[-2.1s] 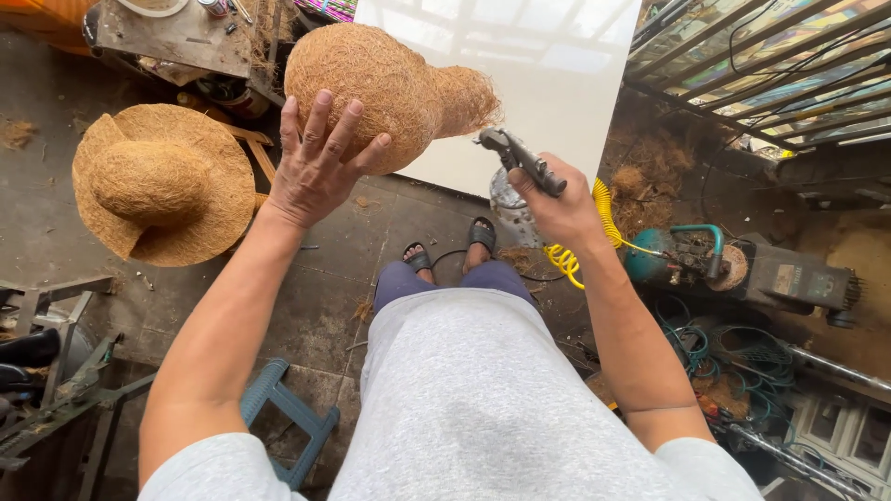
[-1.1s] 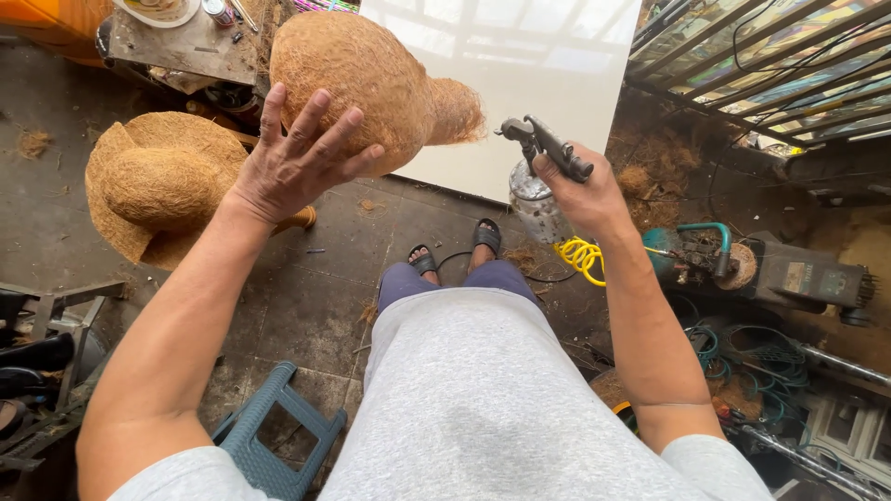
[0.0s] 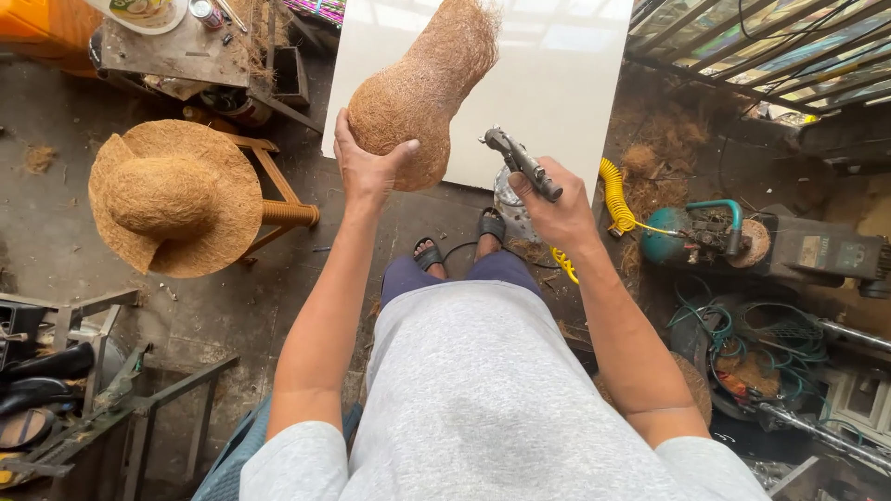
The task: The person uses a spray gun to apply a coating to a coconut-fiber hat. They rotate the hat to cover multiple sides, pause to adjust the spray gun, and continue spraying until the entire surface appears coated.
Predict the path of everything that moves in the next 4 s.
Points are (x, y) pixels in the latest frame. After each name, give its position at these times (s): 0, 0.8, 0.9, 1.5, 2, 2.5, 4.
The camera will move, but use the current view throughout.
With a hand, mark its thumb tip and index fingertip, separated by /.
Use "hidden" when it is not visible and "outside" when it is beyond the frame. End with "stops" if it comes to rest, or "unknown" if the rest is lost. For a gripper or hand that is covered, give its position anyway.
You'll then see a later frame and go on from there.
gourd-shaped coconut-fiber form: (422, 97) (418, 90) (417, 91) (421, 91) (420, 85) (400, 85) (444, 94)
metal spray gun with canister: (518, 177) (500, 191) (507, 185) (520, 156) (541, 151) (562, 148) (538, 198)
yellow coiled air hose: (610, 216) (617, 206) (616, 207) (608, 213) (584, 234) (589, 237) (604, 206)
left hand: (419, 147)/(343, 107) (426, 131)/(355, 120) (425, 132)/(355, 122) (425, 140)/(348, 112) (419, 157)/(359, 90) (370, 140)/(384, 112) (445, 153)/(393, 94)
right hand: (510, 172)/(525, 189) (486, 189)/(506, 203) (492, 179)/(509, 195) (507, 145)/(522, 167) (534, 133)/(554, 161) (553, 131)/(565, 150) (540, 188)/(537, 203)

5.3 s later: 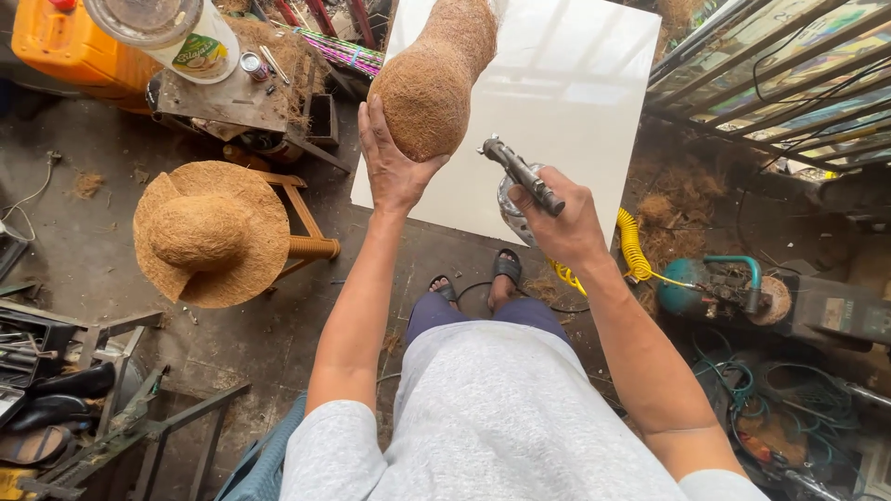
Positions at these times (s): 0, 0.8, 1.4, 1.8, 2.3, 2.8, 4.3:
gourd-shaped coconut-fiber form: (434, 77) (420, 87) (418, 98) (419, 106) (418, 108) (442, 117) (403, 146)
metal spray gun with canister: (519, 188) (523, 179) (508, 196) (516, 196) (517, 211) (540, 197) (515, 200)
left hand: (446, 160)/(374, 96) (432, 159)/(371, 109) (430, 161)/(346, 113) (420, 159)/(351, 130) (417, 154)/(359, 138) (440, 190)/(363, 130) (336, 172)/(415, 170)
right hand: (509, 183)/(528, 202) (517, 176)/(530, 194) (496, 194)/(511, 210) (506, 190)/(522, 208) (506, 203)/(523, 221) (537, 184)/(548, 207) (502, 193)/(531, 211)

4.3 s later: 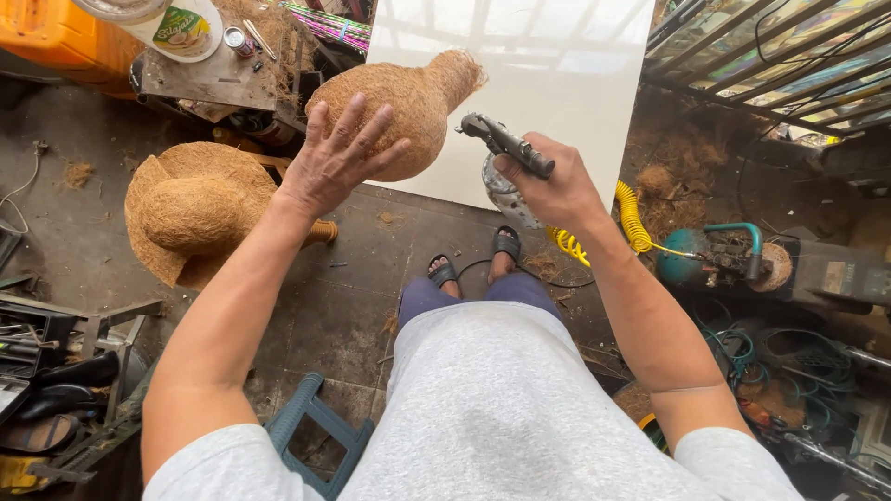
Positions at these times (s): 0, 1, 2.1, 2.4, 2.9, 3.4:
gourd-shaped coconut-fiber form: (393, 116) (419, 131) (469, 108) (472, 96) (482, 46) (453, 24)
metal spray gun with canister: (508, 166) (569, 175) (591, 177) (607, 133) (648, 23) outside
yellow coiled air hose: (624, 230) (591, 264) (656, 182) (647, 201) (683, 141) (662, 127)
left hand: (326, 145)/(406, 140) (392, 179)/(394, 108) (501, 175)/(433, 132) (494, 158)/(429, 119) (503, 127)/(412, 95) (465, 111)/(379, 66)
right hand: (495, 158)/(525, 177) (569, 159)/(567, 173) (594, 163)/(589, 183) (608, 122)/(606, 142) (653, 6)/(651, 38) outside/(632, 14)

